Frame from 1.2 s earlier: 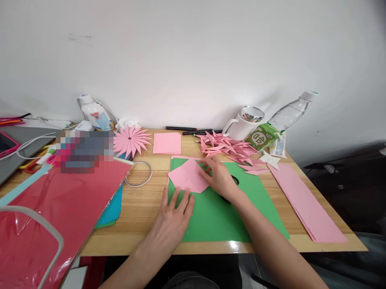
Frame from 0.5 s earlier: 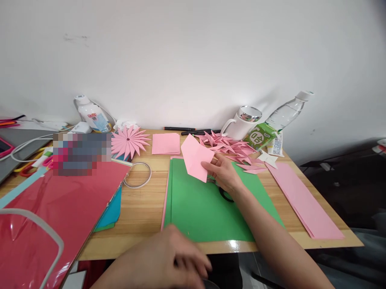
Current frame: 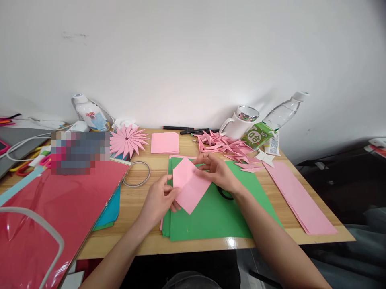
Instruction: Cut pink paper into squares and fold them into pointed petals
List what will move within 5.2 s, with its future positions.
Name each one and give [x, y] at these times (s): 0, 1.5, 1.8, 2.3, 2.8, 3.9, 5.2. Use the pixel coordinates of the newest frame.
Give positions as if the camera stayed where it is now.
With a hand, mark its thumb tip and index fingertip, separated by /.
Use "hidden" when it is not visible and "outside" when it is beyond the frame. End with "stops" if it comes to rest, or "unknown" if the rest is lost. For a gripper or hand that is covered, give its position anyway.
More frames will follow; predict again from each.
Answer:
left hand: [183, 187]/[180, 180] [180, 201]/[185, 183] [175, 202]/[188, 190] [171, 207]/[187, 196] [180, 220]/[190, 209] [183, 219]/[186, 206] [207, 250]/[199, 202]
right hand: [197, 173]/[196, 163] [187, 199]/[189, 193] [186, 194]/[188, 193] [189, 192]/[186, 190] stops

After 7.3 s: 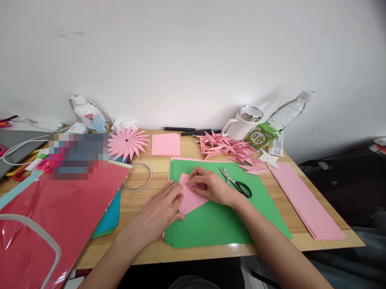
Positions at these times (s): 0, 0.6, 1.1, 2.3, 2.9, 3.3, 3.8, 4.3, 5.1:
right hand: [193, 189]/[187, 188] [194, 186]/[188, 188] [194, 185]/[184, 180] [191, 185]/[180, 184] [189, 184]/[179, 180] [188, 183]/[179, 178] [188, 183]/[178, 179] [188, 183]/[178, 179] [184, 184]/[181, 177]

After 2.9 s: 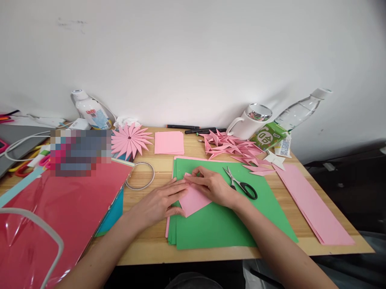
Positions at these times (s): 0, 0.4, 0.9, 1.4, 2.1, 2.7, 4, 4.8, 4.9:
left hand: [185, 215]/[191, 192] [182, 213]/[190, 191] [179, 209]/[185, 194] [178, 208]/[187, 190] [177, 199]/[183, 196] [177, 201]/[182, 198] [188, 199]/[193, 197] [196, 230]/[192, 207] [199, 231]/[194, 207]
right hand: [193, 184]/[183, 179] [192, 183]/[182, 178] [192, 183]/[182, 179] [192, 183]/[182, 178] [187, 184]/[185, 176] [188, 182]/[188, 173] [195, 192]/[197, 193] [194, 189]/[197, 190] [194, 189]/[197, 190]

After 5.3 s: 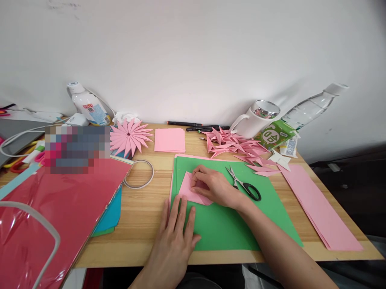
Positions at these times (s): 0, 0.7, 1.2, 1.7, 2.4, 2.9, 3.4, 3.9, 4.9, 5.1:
left hand: [197, 234]/[195, 209] [199, 233]/[196, 207] [201, 238]/[193, 205] [200, 235]/[195, 203] [184, 209]/[191, 193] [182, 207]/[188, 192] [182, 202]/[195, 195] [183, 209]/[197, 201] [180, 207]/[195, 199] [178, 205]/[194, 193]
right hand: [194, 188]/[195, 188] [195, 188]/[195, 188] [199, 186]/[194, 188] [198, 195]/[193, 187] [198, 194]/[192, 185] [197, 195]/[191, 185] [201, 186]/[190, 182] [202, 187]/[190, 182] [202, 185]/[189, 179] [199, 183]/[187, 181]

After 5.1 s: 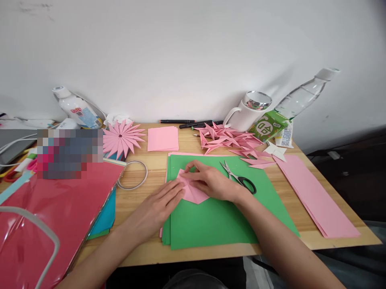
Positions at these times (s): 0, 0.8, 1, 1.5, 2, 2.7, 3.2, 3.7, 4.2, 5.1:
partly folded pink paper square: [192, 187] [189, 192] [189, 192] [188, 190] [188, 190] [185, 193] [185, 193] [186, 192] [184, 193] [186, 187]
left hand: [171, 204]/[187, 191] [169, 211]/[184, 201] [169, 212]/[183, 199] [170, 207]/[183, 197] [166, 208]/[181, 197] [167, 217]/[176, 205] [164, 213]/[177, 205] [165, 211]/[179, 203] [166, 206]/[177, 203] [173, 196]/[179, 192]
right hand: [192, 181]/[180, 180] [196, 184]/[177, 185] [196, 184]/[177, 185] [194, 182]/[179, 185] [191, 182]/[177, 181] [195, 188]/[172, 186] [194, 188]/[171, 186] [195, 185]/[173, 182] [190, 185]/[176, 177] [189, 190]/[191, 191]

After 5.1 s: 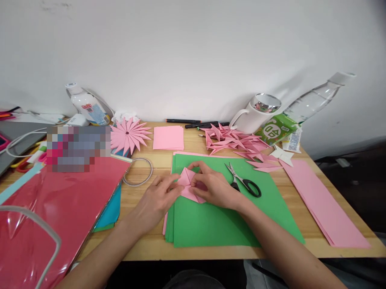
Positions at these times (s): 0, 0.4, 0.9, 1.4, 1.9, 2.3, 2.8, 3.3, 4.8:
left hand: [177, 193]/[183, 190] [172, 200]/[183, 194] [175, 209]/[181, 193] [178, 212]/[183, 194] [182, 218]/[185, 196] [184, 220]/[186, 195] [193, 250]/[193, 201] [193, 265]/[195, 204] [189, 199]/[193, 193]
right hand: [193, 189]/[195, 190] [194, 190]/[190, 183] [194, 190]/[188, 184] [191, 189]/[188, 185] [192, 189]/[188, 185] [192, 189]/[189, 188] [195, 196]/[191, 193] [196, 196]/[186, 181] [196, 200]/[200, 198]

